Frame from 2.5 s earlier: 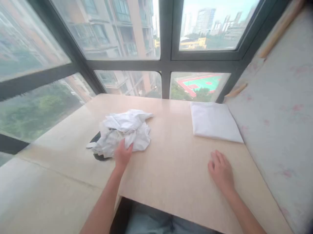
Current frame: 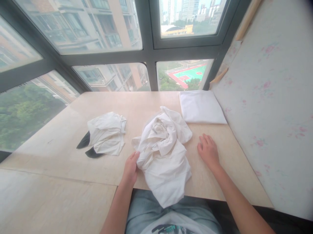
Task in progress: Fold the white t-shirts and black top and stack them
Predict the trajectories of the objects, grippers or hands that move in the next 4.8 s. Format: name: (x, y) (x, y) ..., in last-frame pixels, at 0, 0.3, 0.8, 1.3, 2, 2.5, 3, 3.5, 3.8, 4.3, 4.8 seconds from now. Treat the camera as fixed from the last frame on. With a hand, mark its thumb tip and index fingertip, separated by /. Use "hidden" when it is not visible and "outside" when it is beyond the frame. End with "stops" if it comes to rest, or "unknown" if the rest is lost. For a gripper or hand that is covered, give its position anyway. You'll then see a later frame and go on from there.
white t-shirt with 1977 print: (164, 153) (164, 153) (164, 153) (163, 154) (164, 153) (162, 154) (163, 149) (161, 125) (158, 129) (160, 128) (169, 141)
left hand: (141, 152)/(143, 152) (140, 150)/(143, 150) (149, 158)/(138, 149) (148, 157)/(140, 149) (150, 158)/(142, 150) (147, 159)/(149, 155) (147, 161)/(148, 154) (147, 160)/(148, 152) (147, 167)/(146, 157) (143, 156)/(145, 157) (152, 170)/(153, 165)
right hand: (200, 144)/(200, 137) (200, 144)/(200, 138) (173, 149)/(170, 137) (162, 135)/(163, 134) (161, 136)/(156, 129) (156, 127)/(154, 127) (151, 160)/(154, 147) (176, 97)/(176, 93) (173, 128)/(173, 121) (179, 128)/(177, 127) (194, 135)/(192, 130)

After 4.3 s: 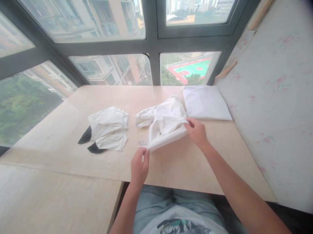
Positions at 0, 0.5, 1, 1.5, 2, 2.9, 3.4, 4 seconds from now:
white t-shirt with 1977 print: (165, 124) (173, 137) (174, 136) (175, 138) (172, 139) (176, 136) (180, 137) (178, 136)
left hand: (148, 151)/(151, 153) (157, 166)/(157, 160) (162, 170)/(166, 168) (164, 179)/(166, 177) (154, 172)/(157, 176) (154, 162)/(155, 159) (166, 172)/(169, 169) (172, 178)/(172, 167)
right hand: (185, 123)/(182, 122) (200, 130)/(198, 126) (164, 190)/(155, 187) (180, 175)/(176, 167) (173, 185)/(163, 182) (197, 153)/(192, 150) (178, 179)/(176, 168) (185, 175)/(182, 167)

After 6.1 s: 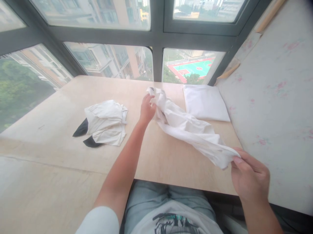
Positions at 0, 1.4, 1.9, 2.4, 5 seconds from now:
white t-shirt with 1977 print: (188, 128) (187, 129) (197, 132) (190, 140) hidden
left hand: (154, 105)/(155, 98) (164, 145)/(167, 141) (142, 108)/(144, 107) (140, 122)/(138, 118) unknown
right hand: (231, 158)/(228, 154) (240, 139)/(251, 145) unknown

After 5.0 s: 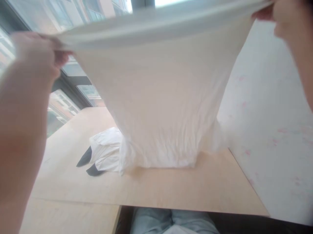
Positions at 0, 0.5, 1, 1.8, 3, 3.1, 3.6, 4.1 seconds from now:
white t-shirt with 1977 print: hidden hidden (174, 159) (172, 156) (166, 144) (169, 146) (167, 146) (166, 147)

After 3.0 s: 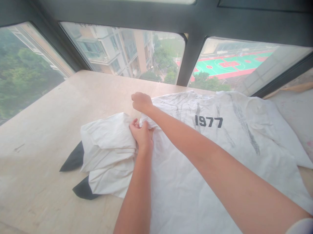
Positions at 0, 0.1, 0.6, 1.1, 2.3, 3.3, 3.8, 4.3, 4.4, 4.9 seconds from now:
white t-shirt with 1977 print: (215, 166) (215, 165) (213, 166) (212, 168) (218, 166) (221, 170) (228, 175) (237, 188) (238, 188) (251, 192)
left hand: (148, 122)/(137, 119) (149, 123)/(138, 118) (149, 124)/(139, 117) (149, 124)/(140, 117) (162, 130)/(167, 124) unknown

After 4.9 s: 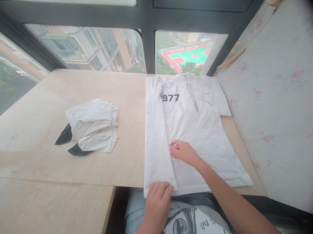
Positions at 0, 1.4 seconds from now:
left hand: (167, 192)/(174, 190) (156, 195)/(168, 190)

